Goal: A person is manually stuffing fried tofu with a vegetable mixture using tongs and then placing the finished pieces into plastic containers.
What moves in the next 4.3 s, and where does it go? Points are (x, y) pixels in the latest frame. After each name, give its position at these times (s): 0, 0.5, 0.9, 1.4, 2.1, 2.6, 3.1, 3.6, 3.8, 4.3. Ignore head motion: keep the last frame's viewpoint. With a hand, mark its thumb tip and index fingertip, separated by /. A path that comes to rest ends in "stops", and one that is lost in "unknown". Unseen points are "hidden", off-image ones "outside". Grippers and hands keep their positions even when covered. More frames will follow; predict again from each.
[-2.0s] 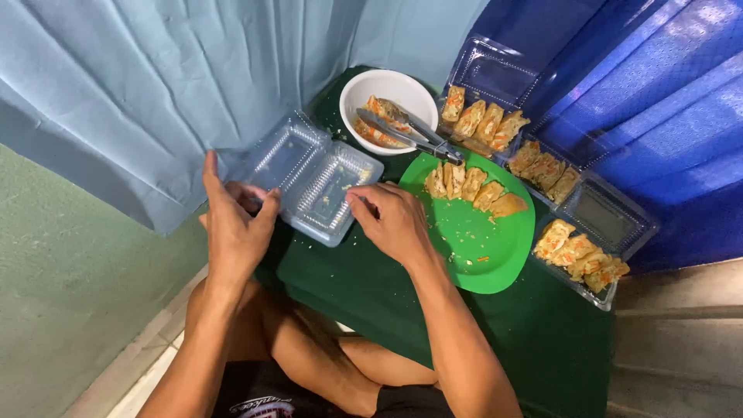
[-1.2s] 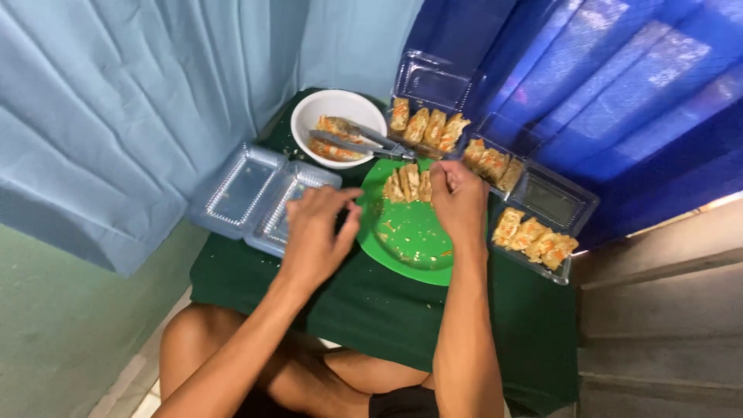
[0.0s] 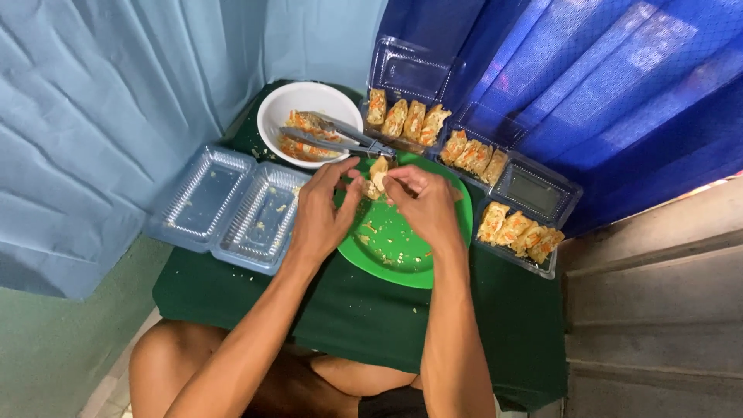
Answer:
torn fried tofu piece: (377, 178) (378, 201) (378, 201) (372, 200) (413, 194) (434, 188) stops
small fried tofu piece: (387, 176) (388, 171) (402, 181) hidden hidden hidden hidden hidden hidden hidden
left hand: (360, 180)/(359, 159) (357, 179)/(362, 167) (356, 181)/(363, 169) (358, 183)/(361, 169) (403, 201)/(413, 188) (417, 191)/(421, 178) (420, 190)/(425, 172) (414, 199)/(416, 176) stops
right hand: (386, 185)/(385, 180) (396, 183)/(399, 178) (414, 183)/(408, 170) (377, 206)/(380, 196) (417, 204)/(419, 183) (438, 182)/(437, 176) (439, 182)/(435, 167) (438, 183)/(437, 169) (441, 178)/(442, 166) (432, 184)/(440, 164)

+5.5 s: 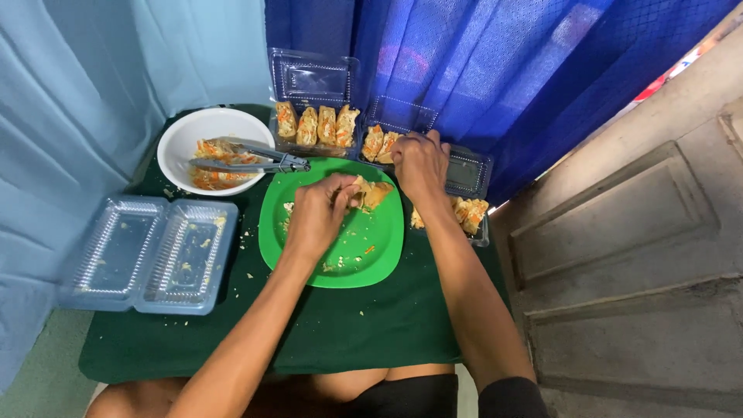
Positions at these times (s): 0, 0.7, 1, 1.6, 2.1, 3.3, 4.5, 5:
torn fried tofu piece: (359, 189) (391, 201) (445, 212) (448, 222) (445, 223) (431, 229) stops
left hand: (354, 190)/(360, 188) (374, 197)/(382, 190) (413, 205)/(423, 198) (429, 226)/(428, 233) (429, 226)/(426, 233) (264, 232)/(275, 189) (266, 239)/(283, 196) (271, 239)/(281, 199)
right hand: (396, 156)/(395, 158) (402, 177)/(390, 186) (441, 211)/(442, 191) (451, 226)/(447, 216) (453, 229)/(448, 227) (326, 223)/(293, 219) (335, 236)/(299, 236) (319, 279)/(316, 279)

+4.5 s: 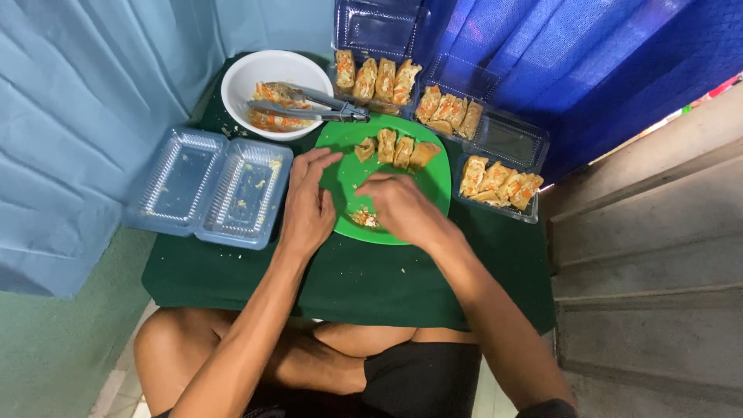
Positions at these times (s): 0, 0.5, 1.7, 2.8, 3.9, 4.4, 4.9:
pile of tofu and vegetable crumbs: (365, 217) hidden (268, 98) hidden hidden hidden hidden
left hand: (318, 193)/(341, 151) (322, 194)/(337, 155) (238, 124)/(250, 112) (312, 111)/(307, 70) (342, 191)/(348, 184) (335, 188)/(336, 187) (335, 189)/(339, 189)
right hand: (387, 198)/(351, 193) (370, 237)/(365, 238) (286, 114)/(272, 111) (347, 121)/(339, 93) (363, 180)/(386, 201) (369, 166)/(391, 191) (369, 162)/(391, 186)

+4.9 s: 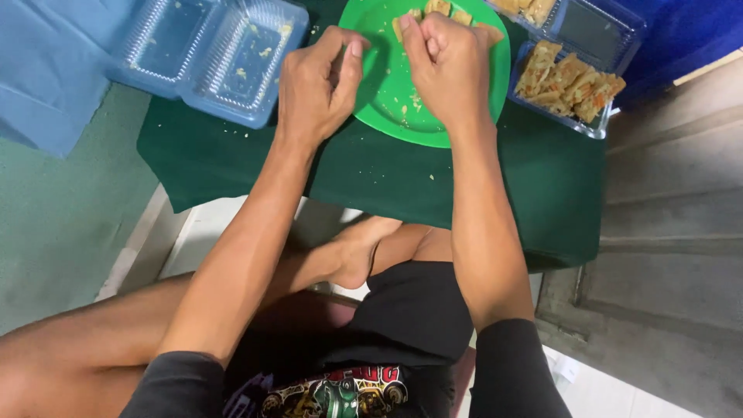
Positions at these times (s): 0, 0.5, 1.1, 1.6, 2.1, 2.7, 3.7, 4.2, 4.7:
slit fried tofu pocket: (438, 8) (438, 8) (438, 8) (438, 8) (438, 8) (438, 8) (438, 8) (374, 33) outside
left hand: (357, 46)/(362, 51) (355, 47)/(359, 49) (369, 56)/(362, 65) (364, 42)/(363, 66) (348, 39)/(354, 68) (353, 30)/(338, 78) (345, 26)/(351, 28) (331, 1)/outside outside
right hand: (407, 20)/(431, 62) (405, 22)/(432, 64) outside/(441, 45) outside/(455, 6) outside/(436, 14) outside/(476, 2) (408, 38)/(404, 26) (390, 44)/(386, 26) outside

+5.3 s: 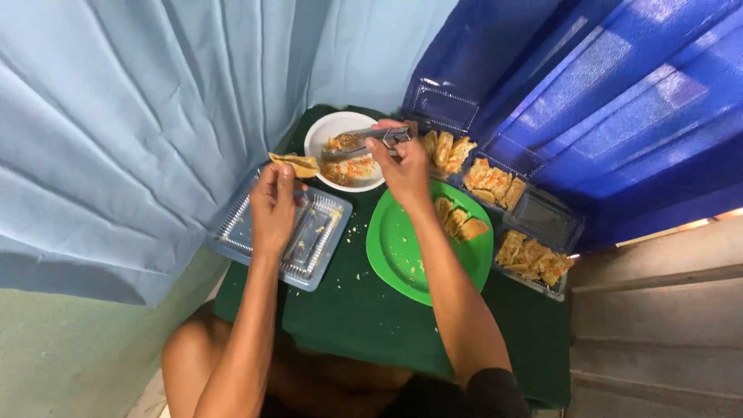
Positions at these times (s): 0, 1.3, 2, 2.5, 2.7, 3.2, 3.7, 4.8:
metal tongs: (371, 140) (397, 158) (416, 154) (390, 156) (383, 158) (400, 143) (377, 155) (399, 165)
slit fried tofu pocket: (295, 165) (326, 174) (321, 185) (299, 174) (297, 170) (308, 170) stops
left hand: (286, 165)/(298, 172) (312, 165)/(318, 181) (312, 178)/(319, 191) (292, 168)/(301, 169) (297, 170)/(293, 160) (307, 176)/(291, 147) stops
right hand: (367, 143)/(379, 123) (403, 154)/(411, 143) (421, 144)/(427, 138) (395, 148)/(404, 140) (386, 151)/(394, 143) (436, 131)/(435, 128) (392, 148)/(398, 135) (411, 152)/(418, 149)

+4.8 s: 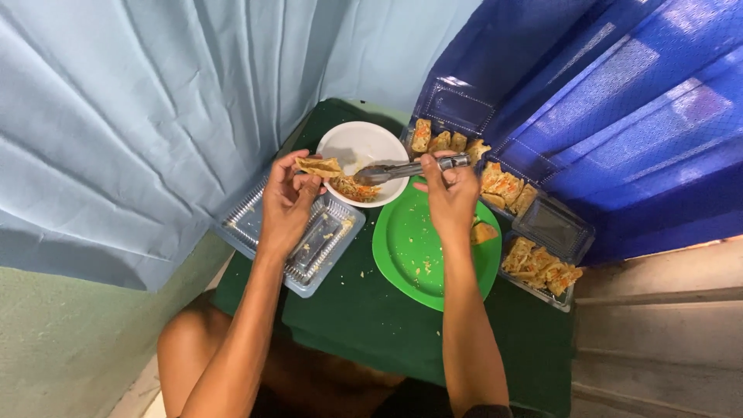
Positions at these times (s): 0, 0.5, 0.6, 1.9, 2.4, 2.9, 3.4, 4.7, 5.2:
metal tongs: (412, 168) (405, 164) (400, 165) (419, 158) (431, 154) (419, 156) (412, 161) (423, 155) (420, 151)
right hand: (427, 158)/(434, 155) (432, 156)/(436, 148) (421, 162)/(427, 150) (430, 152)/(439, 145) (464, 148)/(464, 143) (447, 151)/(451, 140) (422, 155)/(429, 148) (436, 149)/(446, 143) (445, 144)/(447, 136)

